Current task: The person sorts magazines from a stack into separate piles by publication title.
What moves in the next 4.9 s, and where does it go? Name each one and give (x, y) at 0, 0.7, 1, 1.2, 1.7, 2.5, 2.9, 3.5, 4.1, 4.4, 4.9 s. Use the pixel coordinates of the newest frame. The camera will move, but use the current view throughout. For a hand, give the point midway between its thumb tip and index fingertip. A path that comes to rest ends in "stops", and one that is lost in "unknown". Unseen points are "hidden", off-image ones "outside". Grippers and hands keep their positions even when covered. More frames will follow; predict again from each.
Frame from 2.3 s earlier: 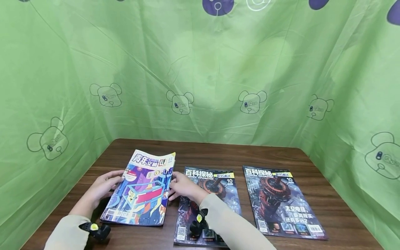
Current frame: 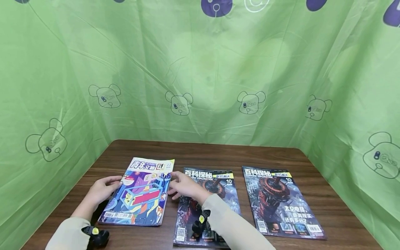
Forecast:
left hand: (117, 182) (121, 177) (125, 176) (129, 176) (139, 178) (156, 184) (164, 187) (172, 191) (177, 191) stops
right hand: (168, 180) (173, 180) (178, 178) (182, 178) (194, 179) (206, 182) (211, 186) (220, 187) (231, 190) (235, 191) (237, 194)

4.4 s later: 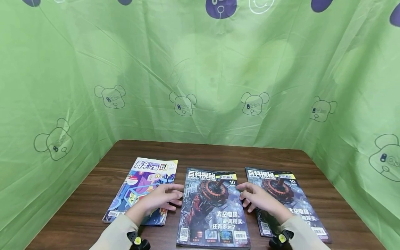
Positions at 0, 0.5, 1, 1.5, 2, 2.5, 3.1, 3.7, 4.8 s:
dark sci-fi cover magazine: (212, 206) (212, 206) (214, 206) (214, 206) (215, 206) (218, 205) (220, 204) (223, 203) (242, 200)
left hand: (180, 192) (181, 194) (182, 195) (184, 196) (185, 195) (187, 196) (189, 195) (193, 194) (211, 192)
right hand: (238, 192) (240, 195) (239, 195) (239, 195) (240, 194) (242, 191) (244, 191) (248, 189) (267, 188)

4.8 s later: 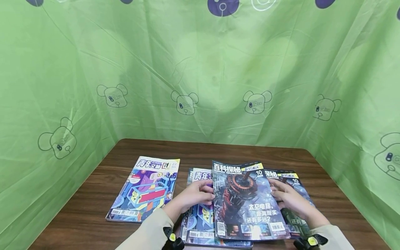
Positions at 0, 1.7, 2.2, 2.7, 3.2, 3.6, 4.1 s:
dark sci-fi cover magazine: (245, 199) (282, 201) (288, 202) stops
left hand: (213, 191) (249, 195) (256, 199) (261, 199) (262, 198) (259, 196) (248, 194)

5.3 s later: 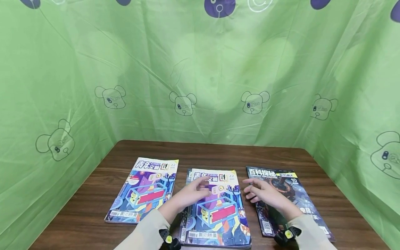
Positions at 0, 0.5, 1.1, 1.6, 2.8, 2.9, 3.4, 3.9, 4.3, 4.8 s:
colorful cartoon-cover magazine: (216, 206) (216, 206) (216, 206) (217, 206) (222, 204) (222, 203) (222, 203) (220, 201) (213, 198) (202, 196)
left hand: (209, 186) (193, 186) (186, 191) (188, 193) (196, 197) (196, 197) (196, 196) (194, 194) (188, 191) (176, 188)
right hand: (246, 186) (243, 189) (243, 192) (243, 192) (246, 191) (246, 191) (245, 194) (242, 191) (236, 190) (225, 187)

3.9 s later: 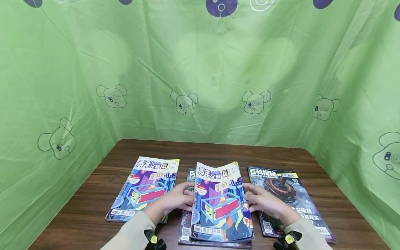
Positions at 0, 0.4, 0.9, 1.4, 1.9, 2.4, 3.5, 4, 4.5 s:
colorful cartoon-cover magazine: (220, 201) (214, 198) (202, 196) (189, 194) (177, 192) (164, 190) (147, 187) stops
left hand: (195, 194) (189, 190) (177, 187) (165, 187) (153, 184) (141, 181) (124, 179) stops
right hand: (243, 191) (237, 189) (225, 187) (213, 186) (202, 185) (189, 183) (171, 182) stops

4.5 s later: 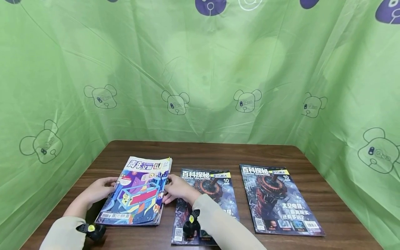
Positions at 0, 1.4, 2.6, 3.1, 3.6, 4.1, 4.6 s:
left hand: (113, 184) (123, 177) (151, 181) (161, 185) (168, 188) (172, 189) (174, 191)
right hand: (163, 183) (167, 182) (192, 181) (207, 183) (221, 184) (231, 187) (237, 189)

